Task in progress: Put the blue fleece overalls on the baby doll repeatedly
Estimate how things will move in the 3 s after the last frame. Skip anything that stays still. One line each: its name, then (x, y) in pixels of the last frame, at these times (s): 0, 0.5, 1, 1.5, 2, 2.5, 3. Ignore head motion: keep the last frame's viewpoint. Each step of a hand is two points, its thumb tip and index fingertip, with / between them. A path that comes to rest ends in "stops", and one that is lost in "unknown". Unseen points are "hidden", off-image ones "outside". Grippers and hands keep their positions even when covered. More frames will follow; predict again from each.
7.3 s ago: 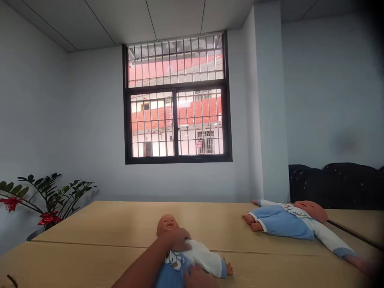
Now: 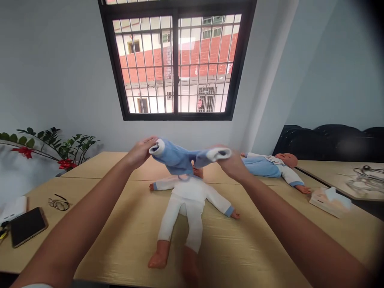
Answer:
blue fleece overalls: (183, 160) (184, 212) (194, 221) (192, 222) stops
left hand: (159, 140)/(160, 144) (173, 204)/(174, 197) (181, 208)/(182, 199) (183, 196)/(184, 189) (182, 197)/(185, 194) (180, 198)/(181, 199) (181, 202)/(179, 208)
right hand: (211, 157)/(208, 153) (207, 231)/(198, 210) (214, 206)/(204, 198) (188, 189)/(188, 188) (193, 197)/(197, 197) (185, 210)/(185, 199) (185, 210)/(181, 200)

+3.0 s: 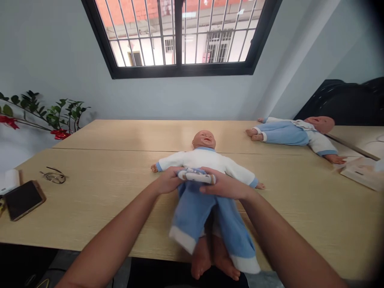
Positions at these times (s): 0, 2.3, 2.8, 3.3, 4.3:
blue fleece overalls: (204, 204) (225, 209) (236, 245) (239, 256) (236, 264)
right hand: (198, 189)/(192, 176) (207, 171)/(213, 181) (195, 184)/(203, 194) (192, 192)/(205, 201) (176, 201)/(177, 179)

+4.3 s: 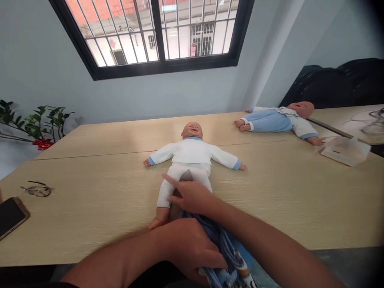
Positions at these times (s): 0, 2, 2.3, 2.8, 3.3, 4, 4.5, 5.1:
blue fleece overalls: (228, 252) (193, 206) (191, 203) (188, 194) (180, 179) (202, 157) (206, 158) (204, 171)
baby doll in white bodysuit: (191, 164) (197, 154) (197, 154) (198, 153) (198, 153) (196, 152) (198, 152) (199, 159)
left hand: (213, 287)/(222, 269) (184, 180)/(186, 171) (183, 183)/(179, 167) (181, 178)/(173, 165) (167, 163)/(160, 153) (160, 168)/(151, 162) (159, 170)/(151, 168) (179, 219)/(172, 222)

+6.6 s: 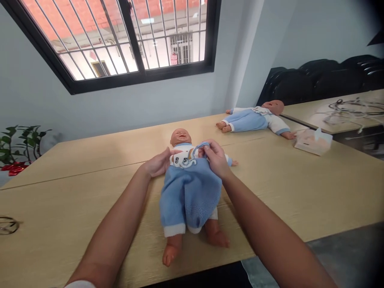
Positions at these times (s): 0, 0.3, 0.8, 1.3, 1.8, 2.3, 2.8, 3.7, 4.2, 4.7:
blue fleece overalls: (191, 188) (187, 186) (182, 183) (184, 183) (184, 183) (184, 183) (181, 182) (182, 190) (188, 201) (195, 213)
left hand: (170, 146)/(182, 154) (165, 143)/(172, 146) (177, 149)/(181, 147) (183, 163)/(187, 157) (184, 173)/(190, 163) (188, 169)/(193, 162) (164, 142)/(183, 152) (188, 182)/(186, 185) unknown
right hand: (203, 144)/(201, 148) (196, 146)/(195, 155) (194, 160)/(187, 161) (193, 158)/(188, 162) (195, 157)/(187, 158) (191, 161)/(187, 158) (187, 169)/(182, 159) (192, 179)/(192, 177) (204, 202)/(203, 180) (206, 163)/(201, 166)

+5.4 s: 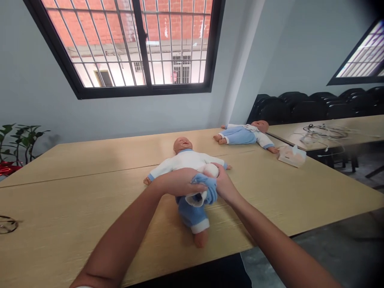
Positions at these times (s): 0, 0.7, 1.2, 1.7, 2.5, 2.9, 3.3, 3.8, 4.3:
blue fleece overalls: (198, 198) (204, 196) (207, 198) (210, 198) (207, 186) (208, 186) (209, 182) (211, 189) (208, 190)
baby doll in white bodysuit: (188, 171) (190, 170) (194, 170) (195, 170) (196, 168) (197, 166) (198, 171) stops
left hand: (209, 188)/(205, 194) (210, 183)/(207, 184) (212, 180)/(212, 182) (206, 187)/(210, 181) (197, 185)/(190, 175) (203, 192)/(193, 180) (234, 219)/(222, 204) (201, 177)/(197, 173) (189, 176)/(186, 180)
right hand: (202, 172)/(210, 164) (208, 170)/(209, 163) (210, 172)/(212, 167) (219, 166)/(209, 164) (227, 159)/(224, 155) (225, 155)/(225, 151) (228, 181)/(222, 176) (239, 199)/(234, 188) (242, 204)/(241, 197)

